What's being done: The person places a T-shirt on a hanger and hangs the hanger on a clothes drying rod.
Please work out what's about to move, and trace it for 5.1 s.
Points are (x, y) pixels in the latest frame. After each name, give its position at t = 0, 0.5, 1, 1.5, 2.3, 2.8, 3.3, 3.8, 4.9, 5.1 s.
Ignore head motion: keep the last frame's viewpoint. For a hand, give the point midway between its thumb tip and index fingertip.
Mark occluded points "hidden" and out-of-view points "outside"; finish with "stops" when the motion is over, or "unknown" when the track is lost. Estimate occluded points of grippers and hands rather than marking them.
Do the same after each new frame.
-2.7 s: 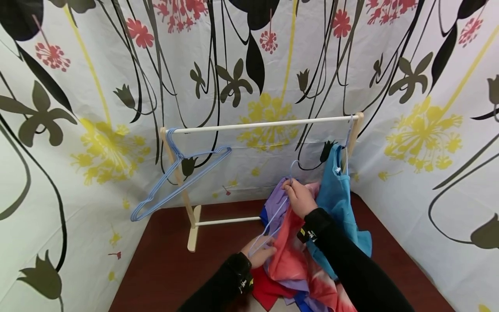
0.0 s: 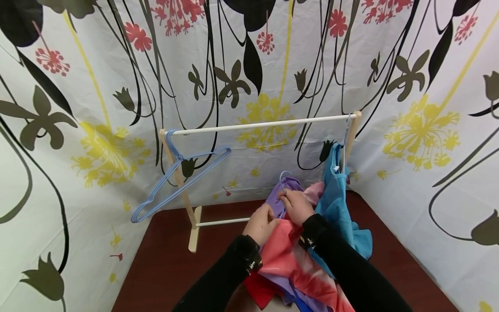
coral tie-dye T-shirt: (295, 257) (292, 256) (293, 255) (294, 253) (296, 249) (296, 252) (296, 252) (295, 255) (304, 254) (306, 253)
light blue wire hanger: (283, 187) (286, 202) (287, 198) (285, 193) (285, 195) (285, 197) (287, 196) (288, 194) (312, 159) (316, 154)
left hand: (278, 220) (276, 231) (274, 234) (270, 233) (266, 239) (263, 242) (265, 241) (270, 236) (305, 211) (313, 204)
right hand: (282, 198) (288, 191) (288, 187) (305, 186) (326, 177) (325, 179) (322, 181) (300, 191) (317, 147) (321, 141)

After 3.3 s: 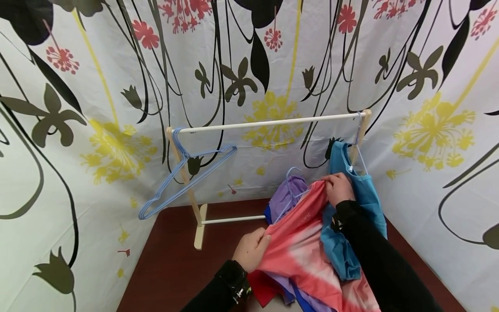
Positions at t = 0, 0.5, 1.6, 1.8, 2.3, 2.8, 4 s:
coral tie-dye T-shirt: (302, 251) (302, 254) (311, 253) (313, 253) (319, 252) (322, 254) (325, 208)
light blue wire hanger: (293, 195) (295, 193) (320, 158) (324, 153) (334, 150) (335, 153) (334, 146)
left hand: (271, 240) (276, 235) (313, 210) (321, 203) (333, 194) (339, 201) (284, 207)
right hand: (329, 180) (307, 191) (325, 146) (329, 140) (339, 137) (340, 148) (306, 155)

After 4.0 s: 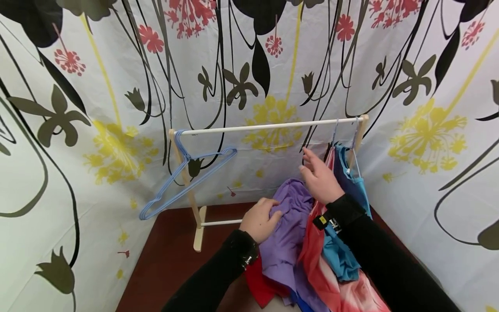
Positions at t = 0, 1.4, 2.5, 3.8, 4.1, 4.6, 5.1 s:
light blue wire hanger: (188, 168) (188, 165) (194, 169) (219, 183) (230, 196) (239, 201) (243, 203)
left hand: (284, 208) (170, 184) (185, 200) (208, 221) (217, 230) (226, 236) (231, 237)
right hand: (306, 157) (287, 205) (284, 207) (287, 208) (283, 207) (280, 206) (279, 207)

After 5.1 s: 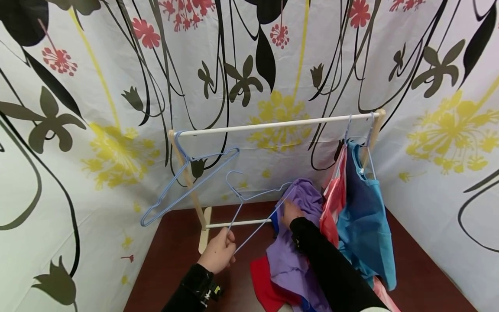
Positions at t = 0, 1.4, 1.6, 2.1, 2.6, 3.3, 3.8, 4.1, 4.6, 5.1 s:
light blue wire hanger: (248, 208) (250, 210) (250, 211) (253, 214) (262, 212) (268, 208) (270, 205) (271, 204) (275, 203) (281, 206)
left hand: (236, 243) (238, 245) (237, 246) (236, 253) (245, 249) (256, 243) (261, 241) (264, 238) (273, 238) (273, 227)
right hand: (286, 209) (298, 205) (302, 201) (306, 194) (298, 193) (290, 193) (283, 195) (281, 195) (280, 199) (286, 194)

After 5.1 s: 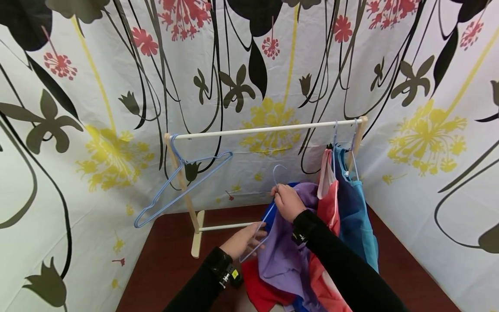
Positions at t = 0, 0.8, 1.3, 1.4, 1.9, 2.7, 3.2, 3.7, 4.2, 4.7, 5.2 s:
light blue wire hanger: (272, 206) (279, 203) (287, 179) (287, 178) (282, 188) (274, 206) (279, 206) (278, 204) (280, 196) stops
left hand: (265, 226) (258, 258) (251, 258) (250, 257) (255, 234) (272, 228) (265, 233) (268, 238) (262, 237) (257, 241) (255, 244)
right hand: (277, 195) (285, 190) (290, 189) (291, 190) (286, 194) (277, 201) (284, 197) (282, 196) (296, 187) (309, 182) (318, 183)

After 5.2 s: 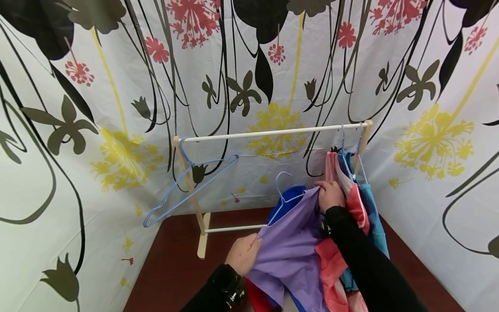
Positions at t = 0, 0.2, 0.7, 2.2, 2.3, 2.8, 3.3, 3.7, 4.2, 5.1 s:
lavender T-shirt: (292, 248) (292, 248) (291, 249) (315, 243) (315, 243) (314, 243) (313, 249) (309, 259) stops
light blue wire hanger: (284, 201) (282, 200) (286, 196) (321, 158) (320, 158) (326, 161) (324, 159) (325, 154) stops
left hand: (260, 245) (261, 244) (269, 240) (321, 195) (322, 196) (328, 199) (319, 205) (299, 214) (253, 218) (175, 196)
right hand: (323, 186) (322, 187) (296, 192) (321, 150) (323, 150) (329, 155) (333, 157) (334, 153) (287, 170) (287, 203)

